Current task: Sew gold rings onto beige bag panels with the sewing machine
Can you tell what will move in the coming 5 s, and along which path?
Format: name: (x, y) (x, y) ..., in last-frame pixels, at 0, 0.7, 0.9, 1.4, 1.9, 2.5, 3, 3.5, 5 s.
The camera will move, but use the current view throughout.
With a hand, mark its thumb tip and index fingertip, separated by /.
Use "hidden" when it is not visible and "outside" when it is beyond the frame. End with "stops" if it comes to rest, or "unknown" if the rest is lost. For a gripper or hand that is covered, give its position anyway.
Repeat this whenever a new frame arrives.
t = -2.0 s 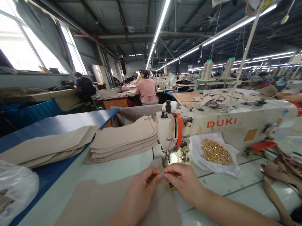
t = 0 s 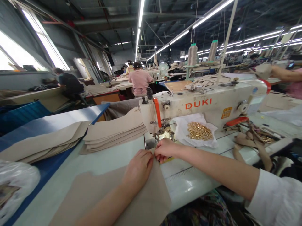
beige bag panel: (116, 196) (120, 192) (120, 188) (117, 182) (118, 182) (118, 182) (118, 182) (116, 185) (127, 165)
left hand: (152, 158)/(154, 162) (151, 157)/(154, 162) (151, 157)/(154, 162) (153, 157)/(154, 162) (154, 157)/(155, 161) (155, 156)/(156, 160) (154, 156)/(156, 161) (153, 158)/(157, 159) (156, 143)/(159, 144)
right hand: (155, 157)/(156, 157) (167, 167)/(164, 169) (164, 171)/(162, 169) (159, 174)/(160, 174) (157, 174)/(161, 174) (157, 173)/(160, 174) (157, 173)/(160, 174) (157, 167)/(157, 166) (162, 150)/(160, 149)

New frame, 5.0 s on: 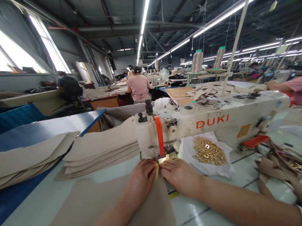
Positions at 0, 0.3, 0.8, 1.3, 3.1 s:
beige bag panel: (117, 201) (114, 208) (114, 205) (116, 199) (41, 144)
left hand: (156, 167)/(161, 168) (156, 170)/(161, 168) (155, 175)/(159, 169) (154, 172)/(159, 166) (16, 156)/(50, 133)
right hand: (163, 177)/(162, 176) (163, 182)/(162, 180) (163, 188)/(164, 186) (163, 185)/(163, 184) (155, 203)/(145, 204)

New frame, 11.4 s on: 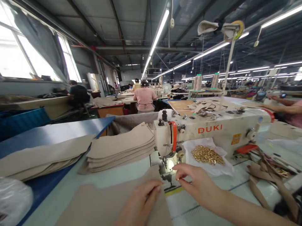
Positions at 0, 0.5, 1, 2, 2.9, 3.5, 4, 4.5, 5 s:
beige bag panel: (116, 202) (116, 202) (116, 202) (116, 202) (116, 202) (116, 202) (116, 202) (116, 202) (117, 217)
gold ring: (177, 178) (165, 182) (163, 181) (160, 179) (160, 179) (159, 181) (160, 181) (166, 178) (164, 173)
small beige fabric tab: hidden (161, 184) (159, 183) (157, 181) (157, 182) (157, 182) (158, 182) (162, 179) (160, 174)
left hand: (160, 187)/(165, 189) (157, 186)/(164, 189) (160, 182)/(160, 188) (162, 179)/(158, 180) (155, 188)/(152, 188) (160, 181)/(154, 183) (158, 183)/(153, 185) (154, 184)/(157, 173) (157, 187)/(160, 181)
right hand: (182, 180)/(171, 173) (169, 184)/(166, 183) (164, 181)/(163, 178) (159, 177)/(160, 179) (164, 184)/(163, 187) (164, 184)/(163, 186) (162, 183)/(161, 185) (168, 181)/(166, 182) (162, 180)/(164, 183)

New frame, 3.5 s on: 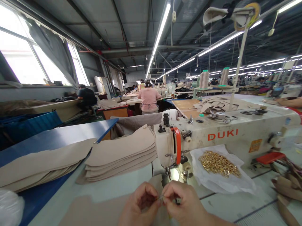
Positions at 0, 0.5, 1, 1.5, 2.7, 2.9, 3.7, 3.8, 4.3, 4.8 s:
beige bag panel: (109, 212) (109, 212) (109, 212) outside outside outside outside outside (117, 223) (118, 222)
gold ring: (162, 198) (163, 198) (170, 193) (167, 186) (168, 193) (168, 194) hidden hidden hidden hidden
small beige fabric tab: (159, 200) (160, 199) (165, 194) (163, 188) (165, 194) (166, 194) hidden hidden hidden hidden
left hand: (163, 199)/(155, 200) (161, 201)/(154, 204) (156, 201)/(160, 186) (159, 205)/(163, 196) (163, 194)/(166, 199) (162, 194)/(166, 200) (162, 194)/(166, 199) (162, 194)/(166, 200) (162, 191)/(165, 197) (163, 191)/(166, 197)
right hand: (168, 202)/(167, 206) (165, 200)/(163, 204) (172, 196)/(171, 198) (166, 195)/(168, 201) (171, 197)/(170, 201) (172, 197)/(171, 201) (177, 221)/(177, 219) (171, 219)/(174, 218) (168, 223)/(170, 223) (168, 222)/(171, 225)

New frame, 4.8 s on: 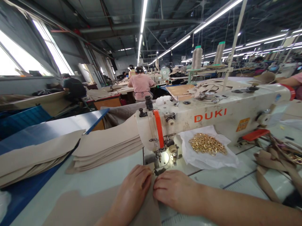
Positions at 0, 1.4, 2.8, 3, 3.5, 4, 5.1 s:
beige bag panel: (105, 206) (119, 193) (119, 192) (120, 188) (121, 185) (118, 189) (41, 176)
left hand: (151, 175)/(154, 179) (158, 163)/(162, 163) (157, 167)/(162, 161) (156, 166)/(161, 161) (156, 164)/(161, 159) (155, 165)/(160, 159) outside
right hand: (155, 200)/(158, 201) (164, 175)/(163, 173) (164, 180)/(164, 179) (164, 178)/(165, 178) (164, 175)/(164, 175) (164, 176)/(163, 176) (153, 197)/(147, 189)

